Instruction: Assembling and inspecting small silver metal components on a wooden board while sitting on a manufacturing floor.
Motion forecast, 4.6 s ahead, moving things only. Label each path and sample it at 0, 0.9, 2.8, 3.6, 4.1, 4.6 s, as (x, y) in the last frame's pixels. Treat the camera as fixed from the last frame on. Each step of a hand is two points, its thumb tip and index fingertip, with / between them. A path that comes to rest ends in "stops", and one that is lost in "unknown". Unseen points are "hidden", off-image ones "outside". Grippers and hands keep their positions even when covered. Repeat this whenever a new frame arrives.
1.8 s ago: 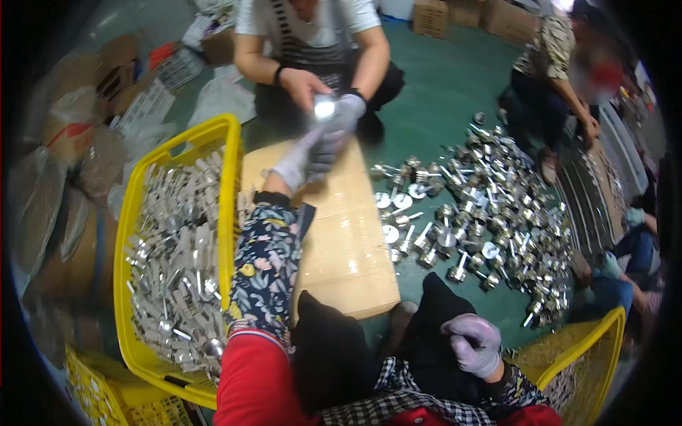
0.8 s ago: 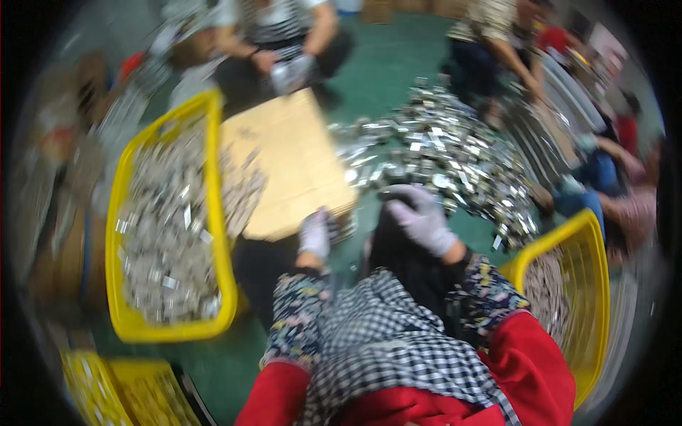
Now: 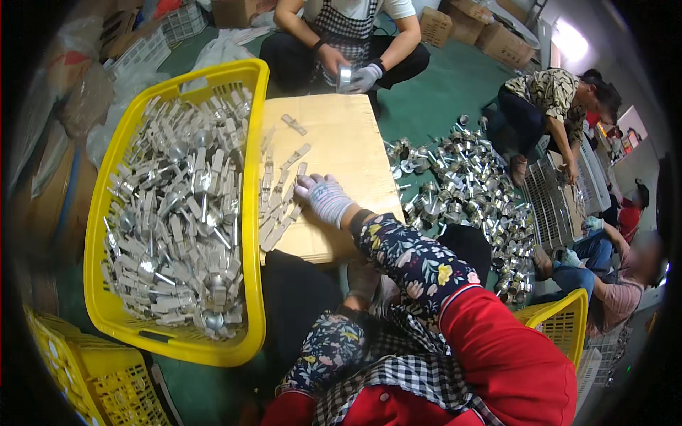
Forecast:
flat metal clip: (299, 177) (407, 218) (373, 220) (383, 222) stops
flat metal clip: hidden hidden hidden hidden (275, 219) (358, 199)
left hand: (379, 263)/(376, 254) (374, 245)/(374, 250) (382, 248)/(382, 254) (382, 256)/(385, 252) (346, 290)/(351, 285) (377, 250)/(378, 253)
right hand: (309, 203)/(301, 188) (422, 224)/(414, 221) (390, 218)/(400, 212) (286, 247)/(284, 232) (276, 230)/(285, 224) (373, 196)/(374, 189)

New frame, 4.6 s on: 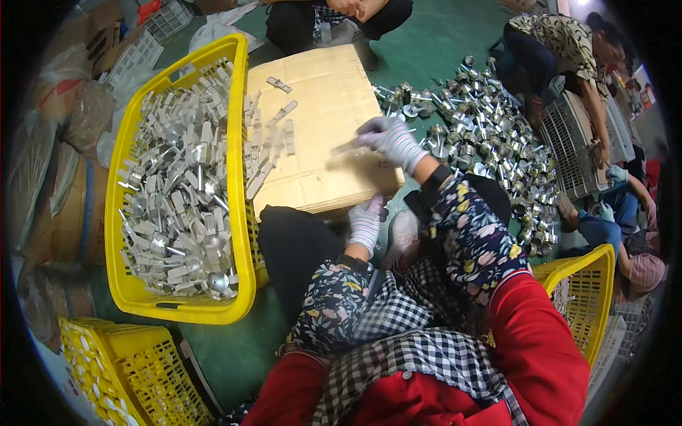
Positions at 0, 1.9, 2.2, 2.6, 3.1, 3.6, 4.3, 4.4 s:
flat metal clip: (346, 147) (367, 155) (370, 154) hidden hidden hidden (368, 154) (368, 154)
flat metal clip: (289, 136) (289, 136) (289, 136) (289, 136) (305, 164) (334, 129) (369, 114) (365, 117)
left hand: (380, 198)/(382, 202) (379, 199)/(384, 206) (384, 196)/(387, 203) (395, 206)/(393, 207) (400, 200)/(399, 204) (384, 199)/(388, 208) (378, 198)/(383, 207) (378, 199)/(383, 208)
right hand: (361, 141)/(363, 134) (380, 150)/(391, 145) (386, 148)/(399, 135) (319, 141)/(319, 129) (314, 152)/(317, 147) (353, 135)/(342, 120) (380, 118)/(377, 113) (383, 122)/(379, 117)

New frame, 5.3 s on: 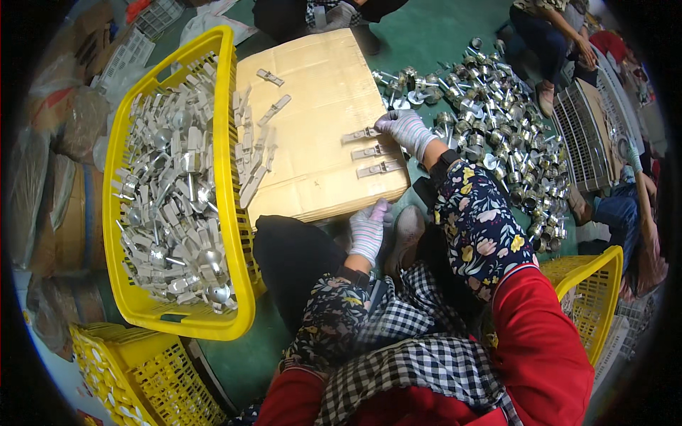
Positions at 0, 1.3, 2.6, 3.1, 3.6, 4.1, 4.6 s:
right hand: (378, 126)/(379, 126) (382, 128)/(392, 121) (392, 135)/(392, 130) (380, 135)/(381, 129) (394, 153)/(395, 145) (392, 153)/(392, 142) (388, 142)/(390, 139)

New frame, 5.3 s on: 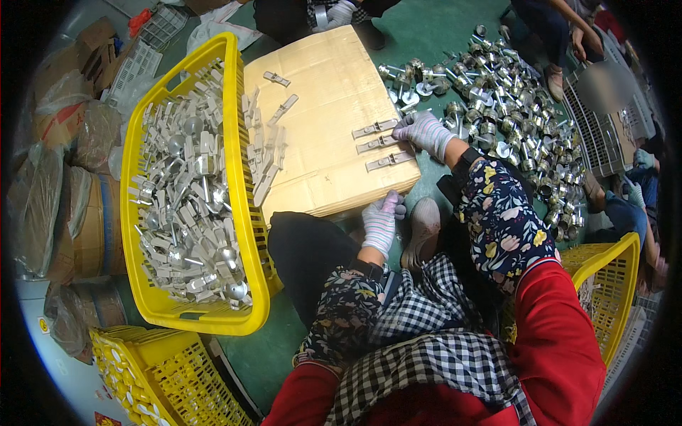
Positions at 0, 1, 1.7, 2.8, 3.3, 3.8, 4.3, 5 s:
flat metal clip: hidden hidden hidden (286, 157) (286, 157) (286, 157) (286, 157) (289, 143)
left hand: (394, 190)/(401, 199) (399, 189)/(406, 198) (413, 202)/(404, 188) (400, 191)/(406, 201) (397, 194)/(403, 201) (397, 194)/(404, 201) (399, 192)/(406, 199) (396, 198)/(395, 184)
right hand: (395, 136)/(398, 134) (402, 132)/(408, 125) (301, 172)/(295, 157) (385, 103)/(386, 101) (381, 110)/(385, 109) (380, 109)/(383, 108) (382, 107)/(389, 99) (286, 156)/(297, 143)

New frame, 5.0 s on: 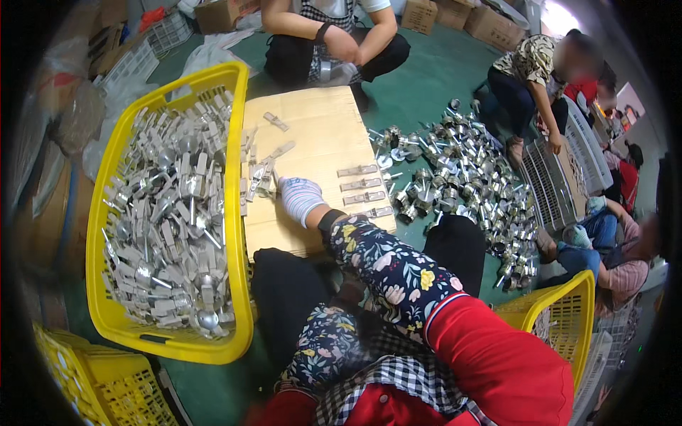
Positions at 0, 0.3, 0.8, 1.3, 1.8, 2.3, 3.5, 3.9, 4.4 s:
flat metal clip: (279, 185) (317, 160) (346, 161) (345, 162) (349, 162) stops
flat metal clip: hidden (282, 191) (282, 191) (282, 191) (282, 191) (282, 191) (342, 146) stops
left hand: (363, 251)/(362, 238) (378, 248)/(376, 249) (370, 250)/(373, 254) (370, 250)/(375, 255) (374, 247)/(379, 255) (376, 247)/(377, 249) (371, 253)/(374, 257) stops
right hand: (275, 197)/(285, 187) (334, 155)/(333, 152) (359, 156)/(361, 156) (358, 157)/(360, 157) (363, 157)/(369, 151) (290, 177)/(282, 169) (355, 144)/(356, 145) (355, 145)/(356, 145) (356, 145)/(360, 139)

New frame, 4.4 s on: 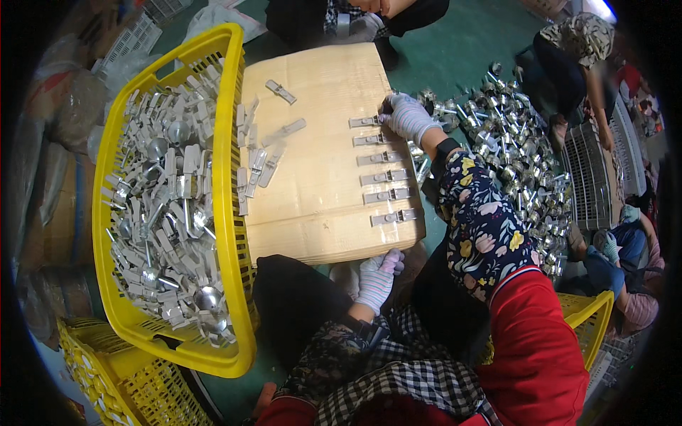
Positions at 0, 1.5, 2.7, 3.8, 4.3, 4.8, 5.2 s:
silver metal cylinder with shaft: hidden hidden (463, 183) (515, 173) (383, 204) (374, 205) (375, 208)
left hand: (396, 250)/(401, 254) (395, 246)/(399, 250) (381, 261)/(380, 269) (395, 234)/(401, 245) (404, 240)/(408, 245) (402, 243)/(409, 248) (396, 234)/(397, 236)
right hand: (381, 119)/(387, 111) (394, 138)/(390, 136) (452, 196)/(468, 178) (519, 206)/(522, 150) (393, 214)/(380, 181) (389, 217)/(377, 185) (399, 235)/(377, 184)

